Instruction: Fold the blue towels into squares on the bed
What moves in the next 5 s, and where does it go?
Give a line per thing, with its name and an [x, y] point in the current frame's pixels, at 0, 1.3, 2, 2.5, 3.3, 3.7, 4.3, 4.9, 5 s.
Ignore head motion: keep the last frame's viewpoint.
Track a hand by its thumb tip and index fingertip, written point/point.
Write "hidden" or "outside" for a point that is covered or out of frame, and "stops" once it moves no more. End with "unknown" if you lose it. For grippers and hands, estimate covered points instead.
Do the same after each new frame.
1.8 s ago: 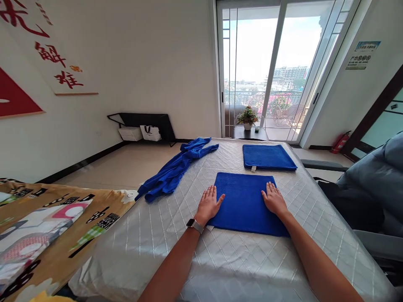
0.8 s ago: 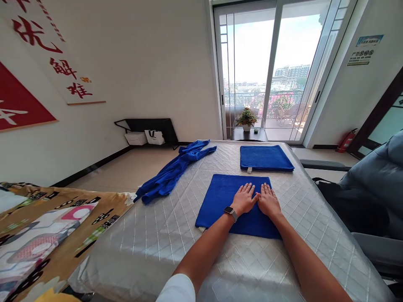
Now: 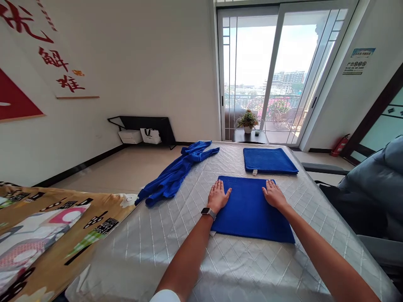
left hand: [230, 188]/[222, 181] [252, 183]/[249, 177] [231, 180]/[225, 174] [243, 186]/[245, 182] [234, 195]/[228, 186] [226, 192]/[220, 184] [232, 192]/[237, 189] [259, 213]/[257, 199] [251, 207]/[247, 194]

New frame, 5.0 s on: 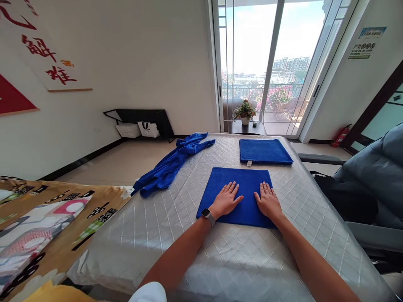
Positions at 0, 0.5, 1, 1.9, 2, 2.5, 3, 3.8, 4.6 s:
left hand: [242, 197]/[239, 185] [221, 196]/[217, 185] [221, 196]/[216, 185] [261, 207]/[256, 193] [247, 205]/[241, 191] [217, 203]/[209, 190] [222, 195]/[212, 185] [220, 181]/[213, 173] [219, 182]/[212, 174]
right hand: [255, 193]/[261, 184] [256, 193]/[262, 184] [258, 206]/[264, 195] [259, 207]/[263, 194] [257, 205]/[263, 194] [259, 203]/[263, 192] [255, 187]/[262, 179] [255, 187]/[262, 180] [254, 174]/[259, 168]

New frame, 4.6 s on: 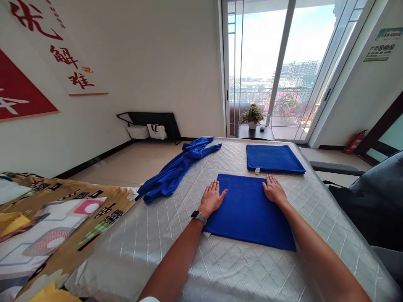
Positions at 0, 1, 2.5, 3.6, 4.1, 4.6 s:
left hand: [226, 190]/[218, 182] [223, 183]/[217, 176] [233, 188]/[229, 178] [215, 218]/[211, 201] [219, 217]/[217, 199] [263, 241]/[263, 218]
right hand: [263, 183]/[268, 176] [264, 183]/[268, 176] [267, 204]/[274, 194] [269, 206]/[275, 195] [265, 237]/[274, 218] [267, 237]/[275, 218]

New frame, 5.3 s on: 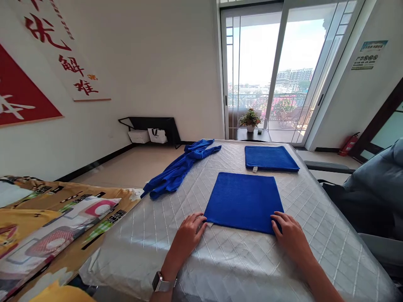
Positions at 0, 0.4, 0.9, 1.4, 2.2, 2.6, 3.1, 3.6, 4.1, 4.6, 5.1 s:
left hand: [207, 223]/[209, 218] [214, 219]/[215, 219] [276, 220]/[275, 204] [240, 203]/[237, 190] [224, 197]/[228, 198] [262, 199]/[264, 192] [272, 202]/[267, 192] [239, 195]/[234, 186] [227, 190]/[223, 182] [226, 187]/[226, 184] [253, 196]/[254, 191]
right hand: [273, 221]/[270, 216] [273, 219]/[270, 220] [270, 222]/[273, 208] [268, 221]/[273, 208] [263, 195]/[268, 186] [264, 198]/[267, 189] [264, 199]/[268, 190] [264, 199]/[268, 190] [266, 199]/[269, 190] [263, 188]/[267, 181] [263, 190]/[268, 182]

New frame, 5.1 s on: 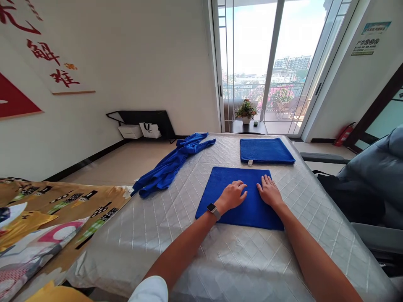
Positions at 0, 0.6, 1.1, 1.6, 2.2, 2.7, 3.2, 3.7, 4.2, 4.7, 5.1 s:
folded blue towel: [241, 195] [241, 195] [241, 195] [241, 195] [241, 195] [240, 196] [239, 212] stops
left hand: [247, 192]/[249, 186] [251, 185]/[249, 178] [231, 180]/[228, 173] [230, 180]/[227, 173] [212, 218]/[211, 216] [206, 219]/[206, 223] [197, 238]/[201, 243] [238, 223]/[239, 223] [261, 187]/[261, 182] [252, 187]/[249, 178] [220, 182]/[216, 174]
right hand: [258, 184]/[263, 176] [258, 184]/[263, 176] [259, 185]/[263, 177] [260, 185]/[263, 177] [271, 222]/[268, 222] [278, 229]/[276, 229] [285, 252]/[282, 256] [269, 197]/[263, 195] [262, 186]/[259, 178] stops

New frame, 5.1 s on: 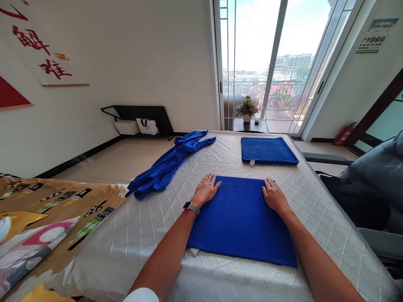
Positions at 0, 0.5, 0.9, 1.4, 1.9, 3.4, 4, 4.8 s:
left hand: [221, 183]/[217, 174] [212, 178]/[210, 173] [262, 195]/[261, 190] [251, 190]/[247, 181] [223, 183]/[219, 176] [259, 190]/[255, 180] [226, 183]/[224, 175] [226, 183]/[227, 176]

